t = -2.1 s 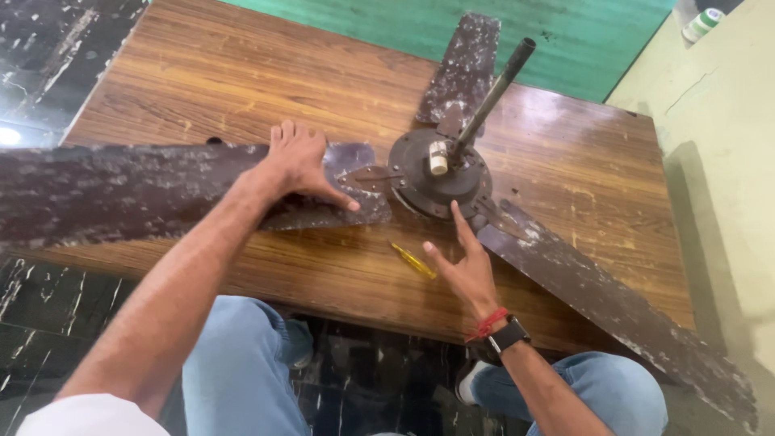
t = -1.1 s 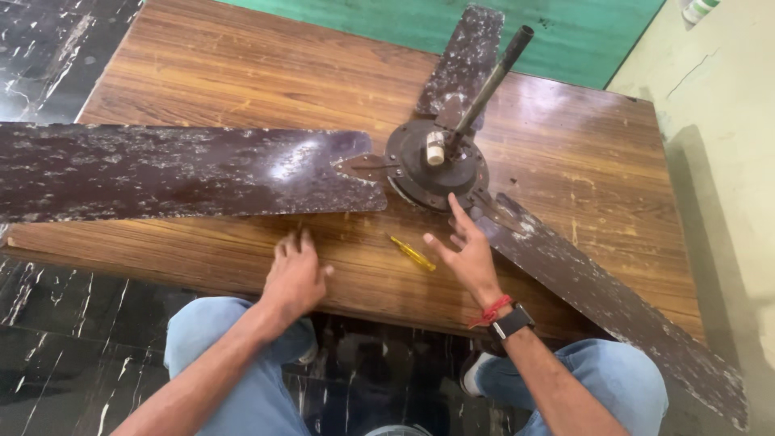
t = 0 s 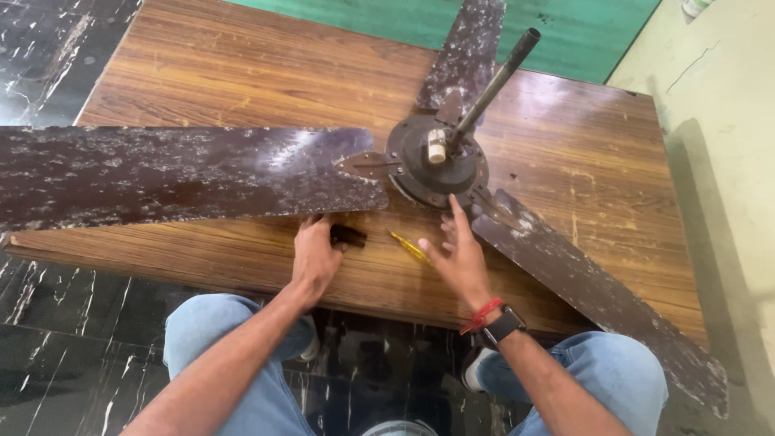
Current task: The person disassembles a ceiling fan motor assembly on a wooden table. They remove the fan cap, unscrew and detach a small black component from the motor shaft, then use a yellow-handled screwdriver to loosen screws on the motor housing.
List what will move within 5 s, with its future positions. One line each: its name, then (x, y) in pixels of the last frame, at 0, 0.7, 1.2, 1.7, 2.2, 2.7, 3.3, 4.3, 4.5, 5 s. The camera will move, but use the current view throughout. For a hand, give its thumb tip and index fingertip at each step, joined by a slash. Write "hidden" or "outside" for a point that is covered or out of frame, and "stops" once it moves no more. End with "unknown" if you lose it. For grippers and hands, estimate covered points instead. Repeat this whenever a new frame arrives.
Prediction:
brown cone-shaped fan canopy: hidden hidden hidden hidden (437, 22) (528, 51) (519, 65) (454, 153) (458, 155) (455, 148)
left hand: (342, 243)/(340, 218) (281, 198)/(254, 189) (241, 100)/(230, 89) (129, 47)/(141, 35) outside outside outside (476, 139)/(468, 107) (467, 150)/(463, 99) (342, 244)/(340, 224)
right hand: (419, 243)/(456, 194) (418, 244)/(454, 191) (418, 244)/(453, 192) (415, 244)/(451, 192) (416, 248)/(451, 194) (413, 253)/(450, 197) (414, 254)/(450, 197) (416, 246)/(451, 193) (415, 245)/(451, 194) (418, 242)/(442, 206)

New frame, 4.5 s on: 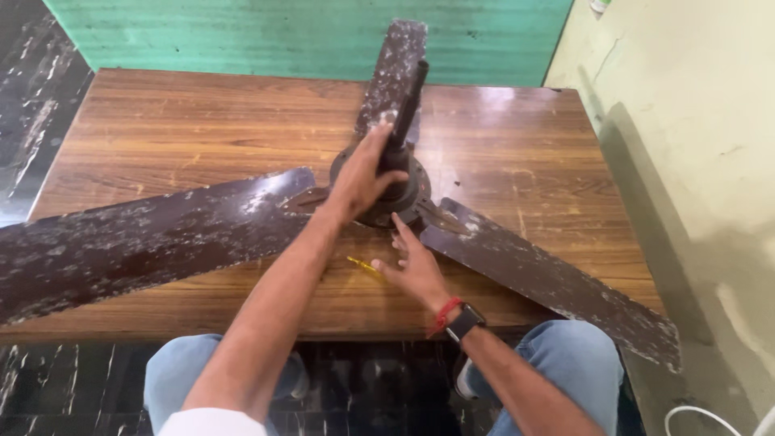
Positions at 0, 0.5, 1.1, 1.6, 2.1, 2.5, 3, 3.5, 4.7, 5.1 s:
black shackle bracket: (310, 266) (310, 266) (310, 266) (310, 266) (303, 268) (322, 284) (269, 269) (372, 240) (430, 48) (428, 41)
small metal bolt: hidden hidden hidden (347, 288) (392, 252) (394, 228) (393, 227) (434, 184) (448, 91) (447, 93)
left hand: (401, 167)/(388, 121) (300, 274)/(295, 255) (273, 255)/(276, 248) (340, 299)/(339, 289) (325, 270)/(275, 269) (334, 281)/(314, 271) (283, 269)/(260, 263) (382, 258)/(368, 230) (423, 42)/(426, 32) (422, 45)/(426, 8)
right hand: (369, 263)/(397, 208) (373, 260)/(391, 221) (374, 260)/(387, 231) (339, 295)/(334, 287) (376, 251)/(374, 248) (394, 235)/(388, 225) (395, 232)/(394, 225) (426, 191)/(422, 181) (457, 90)/(459, 86) (455, 94)/(459, 91)

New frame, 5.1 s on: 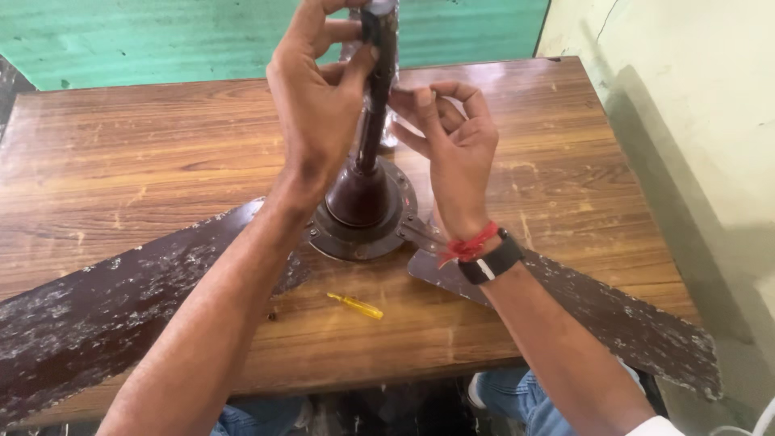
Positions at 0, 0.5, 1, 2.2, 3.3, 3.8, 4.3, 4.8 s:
black shackle bracket: (379, 30) (392, 48) (388, 47) (388, 47) (393, 49) (397, 48) (390, 46) (390, 46)
small metal bolt: (414, 93) (417, 91) (411, 89) (396, 89) hidden hidden hidden hidden
left hand: (372, 36)/outside (374, 55)/(383, 10) (369, 56)/(345, 24) (372, 81)/(376, 40) (366, 81)/(373, 43) (377, 102)/(379, 49) (330, 215)/(336, 193) (272, 313)/(274, 311)
right hand: (423, 95)/(429, 89) (428, 94)/(433, 88) (412, 100)/(428, 96) (404, 103)/(408, 91) (393, 117)/(393, 95) (379, 141)/(409, 79) (379, 147)/(401, 83) (381, 155)/(404, 86)

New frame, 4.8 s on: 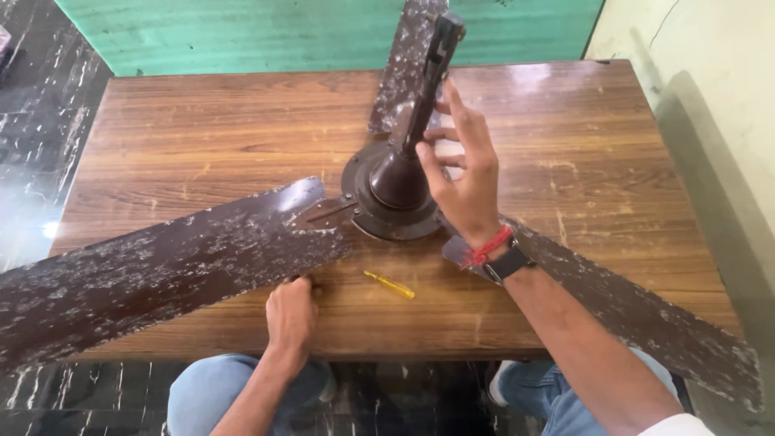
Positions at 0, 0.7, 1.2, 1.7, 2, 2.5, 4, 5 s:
brown three-blade ceiling fan: (396, 194) (396, 194) (396, 194) (396, 194) (407, 205) (401, 207) (389, 204) (390, 206)
black shackle bracket: (443, 42) (443, 42) (443, 42) (443, 42) (449, 47) (405, 70) (372, 108) (371, 108)
small dark nut: hidden (330, 312) (364, 307) (380, 224) (394, 114) (389, 90) (371, 115) (374, 117)
left hand: (307, 292)/(309, 291) (337, 313)/(338, 302) (361, 310)/(363, 294) (376, 234)/(377, 219) (392, 126)/(389, 103) (388, 96)/(383, 75) (365, 130)/(363, 104) (366, 130)/(363, 106)
right hand: (423, 147)/(450, 82) (438, 133)/(463, 80) (456, 169)/(472, 127) (458, 125)/(476, 89) (448, 76)/(449, 57) (414, 102)/(415, 78) (393, 139)/(390, 106) (403, 143)/(408, 122)

